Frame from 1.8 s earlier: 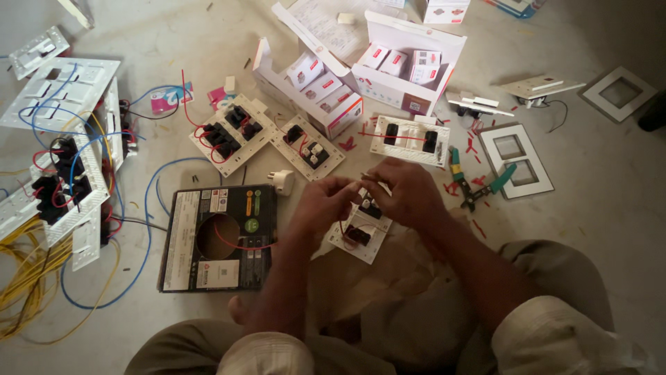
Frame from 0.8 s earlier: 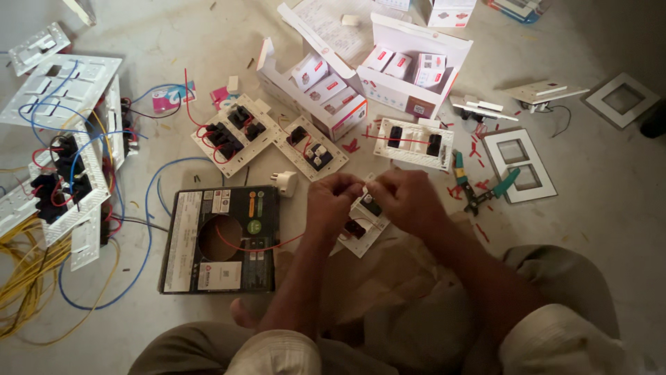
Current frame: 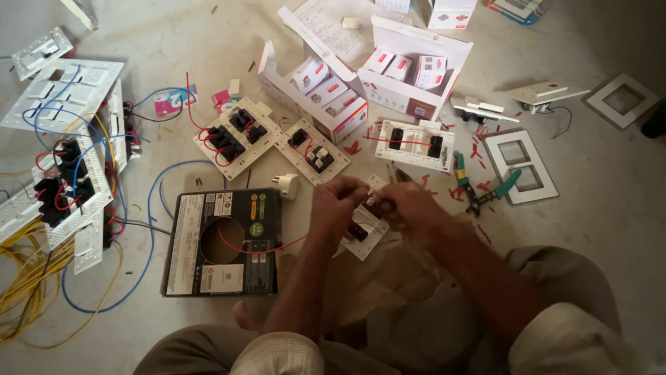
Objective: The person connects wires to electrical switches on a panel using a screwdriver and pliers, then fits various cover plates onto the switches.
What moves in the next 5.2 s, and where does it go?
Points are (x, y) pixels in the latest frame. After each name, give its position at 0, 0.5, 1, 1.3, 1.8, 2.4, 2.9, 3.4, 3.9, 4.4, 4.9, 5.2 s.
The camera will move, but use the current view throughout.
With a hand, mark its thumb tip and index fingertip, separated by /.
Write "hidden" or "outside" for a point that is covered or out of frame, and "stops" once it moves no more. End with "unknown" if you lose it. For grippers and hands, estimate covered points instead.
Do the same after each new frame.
white rectangular switch panel with two modules: (365, 220) (365, 220) (365, 220) (365, 220) (365, 220) (373, 223) (376, 196) (366, 216) (352, 209) (352, 211) (350, 211) (347, 207)
thin yellow screwdriver: (392, 174) (395, 172) (397, 169) (398, 170) (399, 171) (416, 164) (411, 166) (406, 168) (398, 190) (396, 190) (398, 188) (406, 184)
short red jumper wire: (349, 229) (350, 230) (351, 230) (350, 232) (349, 233) (370, 210) (396, 205) (382, 222) (399, 237) (395, 249) (368, 240) (372, 230)
left hand: (366, 190)/(367, 189) (363, 186)/(366, 186) (367, 191)/(367, 192) (370, 193)/(368, 192) (370, 192)/(370, 193) (364, 197)/(362, 220) (355, 195)/(385, 185) (347, 164)/(381, 177) (341, 162)/(354, 159) (348, 166)/(357, 166) (351, 167)/(362, 170) (343, 167)/(348, 168)
right hand: (380, 188)/(377, 204) (376, 192)/(377, 186) (382, 189)/(380, 189) (382, 189)/(383, 190) (378, 188)/(377, 189) (385, 180)/(379, 186) (413, 166)/(411, 178) (389, 183)/(386, 186) (408, 192)/(404, 188) (411, 190)/(403, 189) (403, 194)/(402, 189) (412, 196)/(411, 186)

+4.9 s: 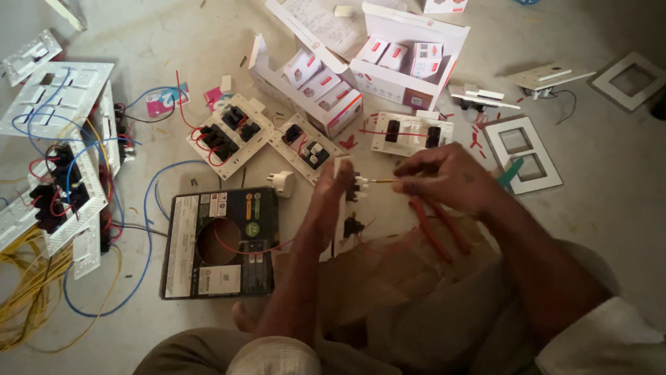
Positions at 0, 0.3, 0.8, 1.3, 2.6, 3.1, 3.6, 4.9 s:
white rectangular switch panel with two modules: (344, 206) (342, 202) (333, 197) (339, 198) (354, 197) (352, 209) (353, 211) (359, 213)
thin yellow screwdriver: (393, 180) (403, 175) (396, 160) hidden hidden hidden hidden hidden
short red jumper wire: (364, 234) (368, 225) (374, 208) (365, 204) hidden hidden hidden (380, 231)
left hand: (344, 160)/(357, 162) (335, 160)/(343, 161) (305, 153)/(300, 159) (315, 158)/(306, 158) (355, 167)/(342, 154) (347, 160)/(344, 156) (353, 163)/(354, 160) (353, 177)/(358, 156)
right hand: (399, 186)/(399, 181) (409, 188)/(408, 176) (367, 187)/(370, 175) (360, 185)/(358, 179) (363, 190)/(366, 185) (367, 188)/(370, 185) (363, 185)/(363, 177) (358, 198)/(363, 175)

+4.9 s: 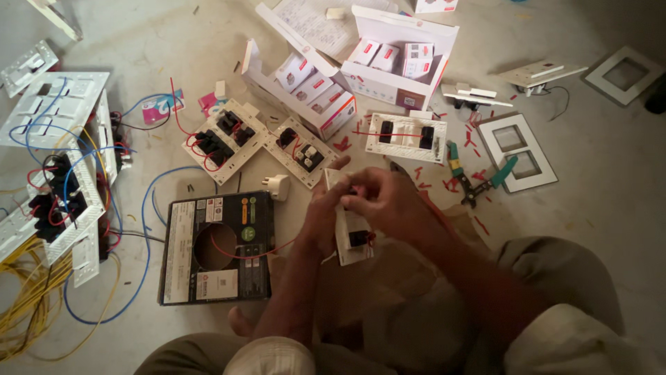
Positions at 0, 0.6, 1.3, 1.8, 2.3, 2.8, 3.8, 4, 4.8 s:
short red jumper wire: (371, 234) (365, 220) (350, 234) (347, 233) (347, 236) (344, 235) stops
left hand: (342, 181)/(348, 160) (341, 172)/(347, 154) (346, 179)/(353, 170) (342, 181)/(342, 171) stops
right hand: (348, 202)/(352, 179) (356, 192)/(347, 184) (395, 191)/(384, 171) (394, 196)/(391, 181) (392, 191)/(393, 179) (390, 190)/(397, 189) (384, 202)/(391, 187) (385, 193)/(394, 190) (383, 197)/(395, 188)

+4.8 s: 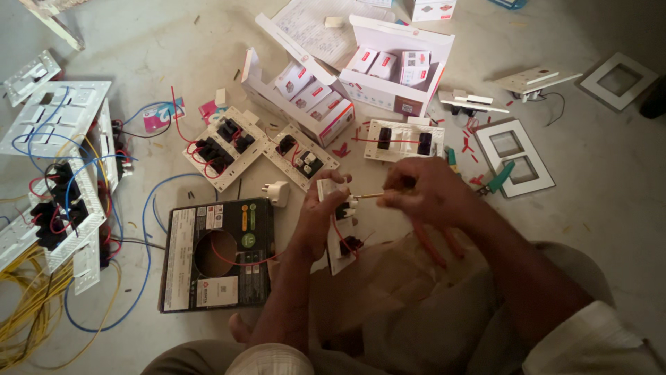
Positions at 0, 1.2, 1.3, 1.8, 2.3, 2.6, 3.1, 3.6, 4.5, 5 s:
white rectangular switch panel with two modules: (339, 226) (339, 228) (340, 228) (343, 230) (346, 230) (345, 230) (343, 230) (342, 230) (346, 238) (349, 239)
thin yellow screwdriver: (381, 195) (373, 198) (373, 198) (391, 195) (388, 197) (379, 200) (377, 199) (383, 201) (374, 204) (369, 206)
short red jumper wire: (340, 236) (343, 238) (344, 238) (346, 239) (348, 239) (348, 240) (346, 238) (344, 239) (345, 244) (351, 246)
left hand: (342, 191)/(340, 180) (343, 195)/(340, 185) (344, 194)/(342, 185) (347, 195)/(344, 185) (350, 195)/(347, 185) (351, 196)/(349, 186) (347, 196)/(345, 188) (348, 196)/(348, 192) (338, 193)/(352, 191) (338, 194)/(356, 197)
right hand: (380, 201)/(392, 192) (381, 198)/(389, 195) (380, 200)/(388, 194) (384, 204)/(390, 194) (389, 204)/(395, 194) (387, 201)/(391, 197) (384, 204)/(391, 199) (380, 204)/(384, 192) (372, 210)/(381, 202) (382, 213)/(397, 204)

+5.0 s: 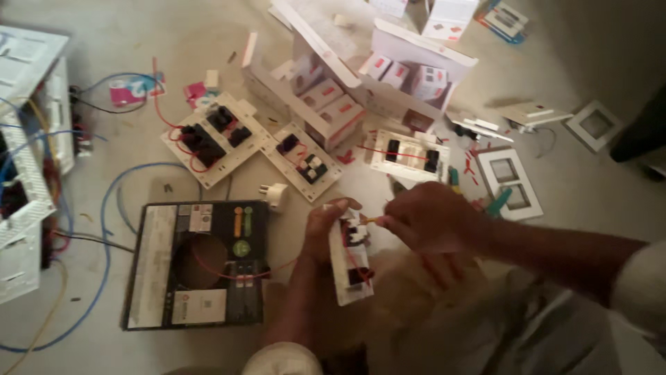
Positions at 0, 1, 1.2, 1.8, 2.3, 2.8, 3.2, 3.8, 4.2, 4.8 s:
white rectangular switch panel with two modules: (350, 253) (349, 255) (347, 257) (350, 256) (350, 256) (351, 258) (351, 255) (358, 248) (349, 236) (354, 201)
thin yellow screwdriver: (373, 220) (379, 220) (370, 224) (372, 220) (372, 221) (373, 224) (372, 218) (374, 212) (384, 248) (404, 202)
short red jumper wire: (352, 260) (350, 259) (347, 262) (352, 262) (353, 260) (352, 261) (356, 257) (360, 247) (350, 226) (359, 210)
left hand: (341, 205)/(357, 209) (343, 209)/(358, 207) (340, 209)/(355, 206) (343, 211)/(358, 207) (344, 213)/(357, 206) (344, 215)/(358, 206) (342, 212)/(356, 204) (338, 209)/(350, 198) (305, 197)/(322, 197) (324, 213)/(303, 198)
right hand: (388, 228)/(400, 220) (384, 231)/(386, 215) (391, 223)/(394, 214) (381, 227)/(404, 221) (381, 221)/(398, 222) (383, 226)/(390, 215) (391, 223)/(386, 207) (398, 217)/(398, 211) (380, 280)/(390, 241) (401, 218)/(397, 211)

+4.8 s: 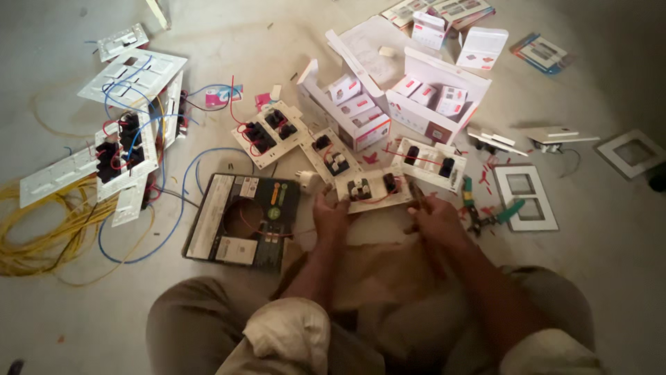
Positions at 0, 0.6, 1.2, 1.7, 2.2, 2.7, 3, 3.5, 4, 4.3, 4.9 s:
white rectangular switch panel with two modules: (373, 190) (368, 190) (368, 190) (368, 190) (368, 190) (377, 185) (378, 181) (376, 178) (372, 177) (369, 176) (363, 175)
thin yellow screwdriver: (416, 196) (410, 203) (428, 182) (425, 199) (422, 183) (462, 147) (520, 126) (522, 144) (411, 183) (420, 182) (436, 181)
short red jumper wire: (377, 199) (370, 203) (370, 203) (370, 203) (370, 203) (378, 199) (380, 196) (385, 188) hidden hidden hidden
white square panel with black socket: (495, 143) (495, 143) (495, 143) (495, 143) (495, 143) (495, 143) (497, 129) (474, 141) (385, 160) (384, 179) (396, 172)
black wire coil box: (241, 221) (241, 221) (241, 221) (230, 251) (207, 239) stops
left hand: (347, 197)/(334, 184) (297, 215)/(259, 201) (312, 149)/(292, 126) (287, 234)/(301, 215) (308, 202)/(296, 193) (358, 227)/(365, 184) (353, 224)/(373, 179) (374, 199)/(367, 164) (375, 162)/(381, 160) (366, 180)/(373, 171) (382, 169)/(363, 173)
right hand: (410, 208)/(410, 204) (410, 221)/(407, 215) (417, 202)/(412, 193) (424, 207)/(428, 202) (417, 188)/(417, 183) (460, 155)/(463, 146) (509, 146)/(523, 134) (499, 150)/(499, 163) (397, 197)/(397, 195) (430, 177)/(421, 181) (421, 181)/(417, 187)

